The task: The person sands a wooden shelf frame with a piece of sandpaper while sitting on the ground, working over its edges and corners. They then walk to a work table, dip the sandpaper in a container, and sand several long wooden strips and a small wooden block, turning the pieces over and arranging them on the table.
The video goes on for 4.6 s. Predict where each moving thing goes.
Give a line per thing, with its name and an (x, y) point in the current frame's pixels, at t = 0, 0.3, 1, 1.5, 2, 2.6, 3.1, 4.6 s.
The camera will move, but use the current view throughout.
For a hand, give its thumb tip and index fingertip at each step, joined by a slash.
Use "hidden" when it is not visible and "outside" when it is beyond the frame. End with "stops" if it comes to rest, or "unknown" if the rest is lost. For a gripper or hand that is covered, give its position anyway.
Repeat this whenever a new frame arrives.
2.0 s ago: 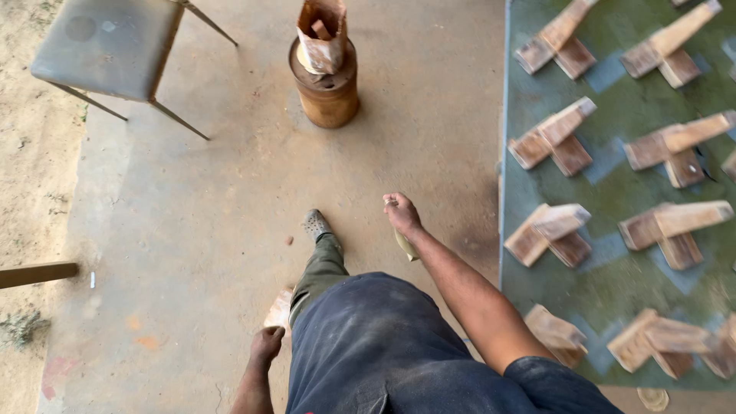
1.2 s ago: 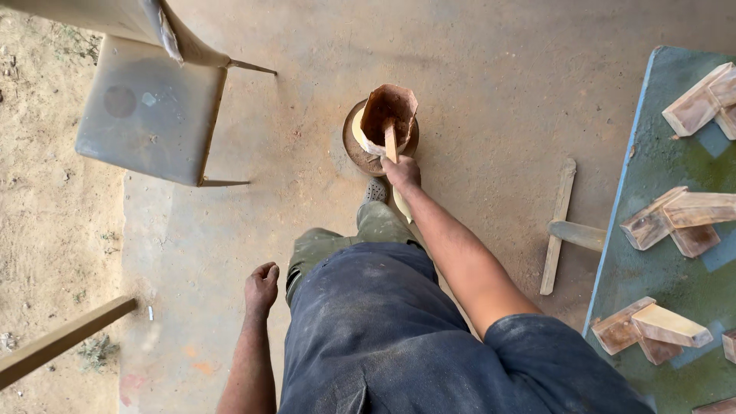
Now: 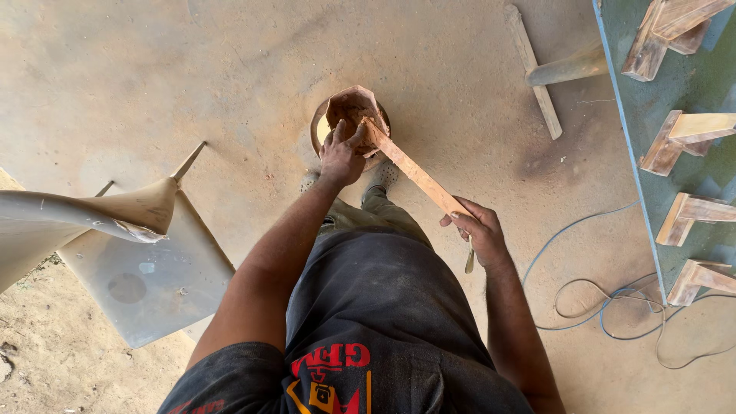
pale yellow putty scraper: (469, 260) (468, 250) (405, 308) (375, 336) (382, 371) (429, 385) (459, 383) outside
wooden stirring stick: (416, 173) (411, 166) (363, 159) (336, 147) hidden hidden hidden hidden
left hand: (359, 163)/(364, 127) (368, 158)/(376, 146) (285, 180)/(290, 181) (336, 200)/(338, 200) (448, 247)/(432, 245) (568, 314)/(553, 310) (597, 358)/(585, 350) outside
right hand: (455, 215)/(447, 198) (447, 204)/(439, 190) (372, 189)/(383, 183) (409, 306)/(385, 312) (425, 354)/(398, 351) (475, 394)/(451, 377) (491, 393)/(468, 376) outside

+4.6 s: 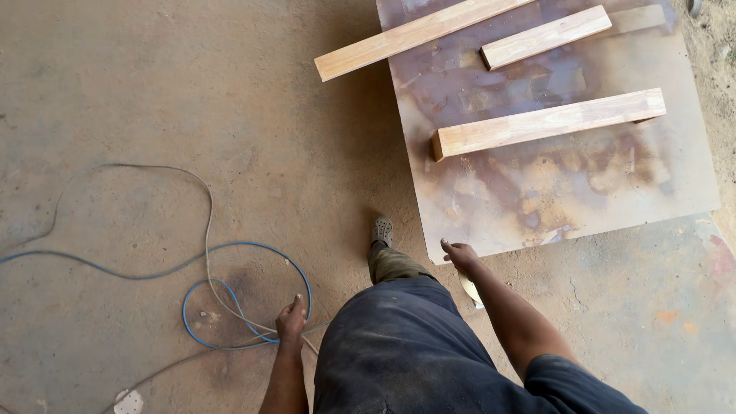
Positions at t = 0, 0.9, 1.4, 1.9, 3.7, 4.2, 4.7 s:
pale yellow putty scraper: (470, 289) (426, 228) (409, 210) (418, 172) (442, 140) (443, 143) (457, 155)
left hand: (300, 285)/(306, 298) (276, 134)/(272, 143) (280, 85)/(275, 93) (307, 97)/(303, 102) (459, 106)/(459, 106) (464, 94)/(469, 98) (372, 105)/(380, 107)
right hand: (434, 233)/(442, 243) (424, 175)/(424, 191) (418, 161)/(417, 176) (423, 135)/(441, 150) (429, 108)/(465, 128) (429, 111)/(467, 130) (435, 127)/(477, 142)

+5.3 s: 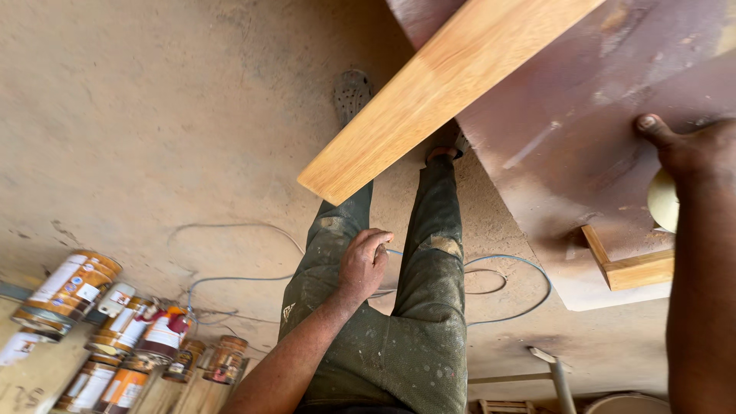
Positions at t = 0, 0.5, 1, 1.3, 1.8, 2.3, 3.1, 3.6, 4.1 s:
pale yellow putty scraper: (664, 201) (712, 199) (674, 203) (664, 203) (650, 209) (627, 206) (593, 196) (519, 342) (502, 318)
left hand: (381, 247)/(388, 236) (365, 239)/(368, 224) (365, 222)/(369, 206) (343, 50)/(352, 29) unknown
right hand: (641, 124)/(690, 136) (677, 117)/(707, 126) (647, 126)/(704, 136) (638, 134)/(687, 150) (630, 137)/(686, 144) (610, 136)/(702, 140) (567, 108)/(660, 116) (536, 296)/(545, 280) (519, 278)/(540, 260)

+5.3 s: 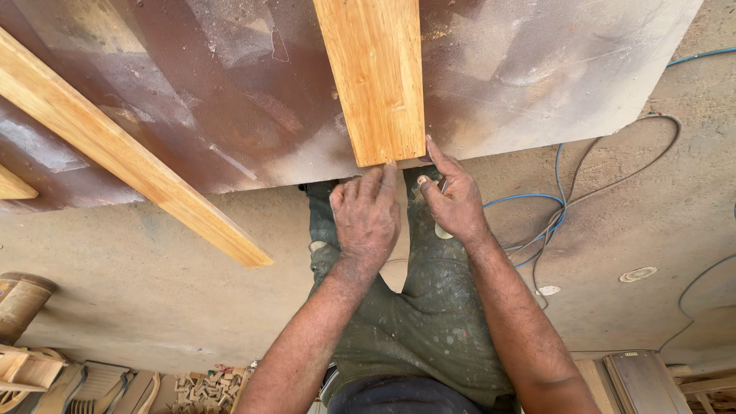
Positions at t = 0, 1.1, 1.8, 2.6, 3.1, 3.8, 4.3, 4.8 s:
wooden shelf frame with short end blocks: (375, 78) (375, 78) outside outside outside outside outside outside
pale yellow putty scraper: (443, 230) (484, 101) (543, 92) (610, 81) (593, 91) (590, 96) (608, 85) outside
left hand: (385, 199)/(385, 161) (339, 120)/(335, 90) outside outside outside outside outside outside
right hand: (420, 181)/(427, 137) (377, 45)/outside outside (507, 47)/(527, 59) (487, 43)/(512, 60) (485, 43)/(509, 59) (493, 60)/(524, 79) (555, 92)/(590, 77)

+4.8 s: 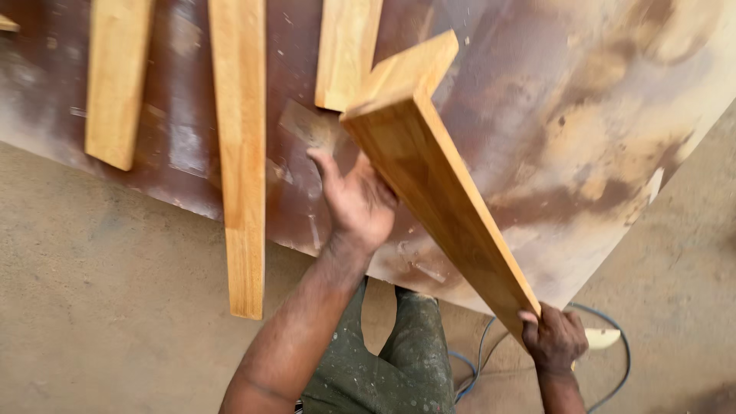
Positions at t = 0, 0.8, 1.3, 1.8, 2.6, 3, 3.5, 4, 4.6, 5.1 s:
wooden shelf frame with short end blocks: (449, 195) (535, 332) outside outside outside outside hidden outside outside hidden
pale yellow putty scraper: (600, 338) (659, 399) hidden hidden hidden hidden hidden hidden hidden hidden
left hand: (302, 147)/(387, 122) outside/(395, 402) unknown
right hand: (520, 304)/(536, 305) (535, 330)/(568, 316) outside outside outside outside outside outside outside outside

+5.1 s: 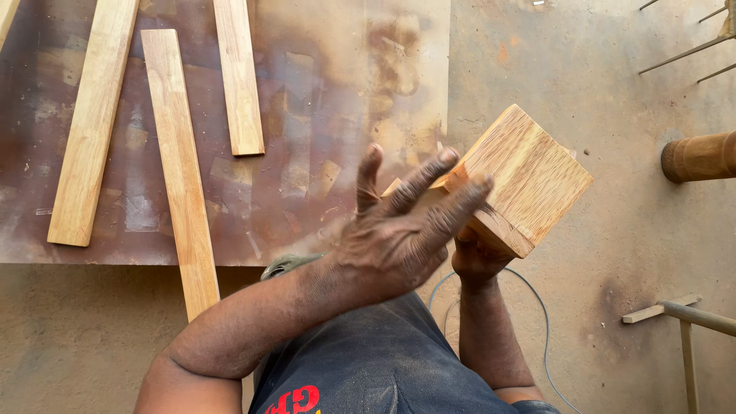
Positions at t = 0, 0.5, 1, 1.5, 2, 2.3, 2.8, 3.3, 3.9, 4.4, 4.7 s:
wooden shelf frame with short end blocks: (520, 182) (505, 177) (490, 175) (558, 182) (387, 188) (323, 178) (316, 188) (302, 206) (333, 196) (374, 194) (378, 200)
pale yellow putty scraper: hidden hidden hidden (577, 234) (595, 219) (461, 208) (389, 214) (436, 230) (421, 182) (439, 180) (447, 181)
left hand: (451, 224)/(484, 188) (459, 249)/(490, 217) (468, 252)/(505, 224) (282, 172)/(244, 153) (184, 180)/(227, 163) (165, 133)/(224, 100) (211, 119)/(267, 94) (213, 116)/(266, 88) (306, 107)/(309, 78) (350, 174)/(372, 152) (367, 182)/(391, 158)
right hand: (458, 229)/(494, 197) (451, 224)/(480, 198) (446, 229)/(469, 208) (639, 219)/(648, 217) (628, 198)/(612, 178) (507, 188)/(489, 176) (398, 175)/(388, 182) (414, 169)/(402, 170) (348, 247)/(383, 157) (356, 241)/(406, 153) (356, 244)/(411, 157)

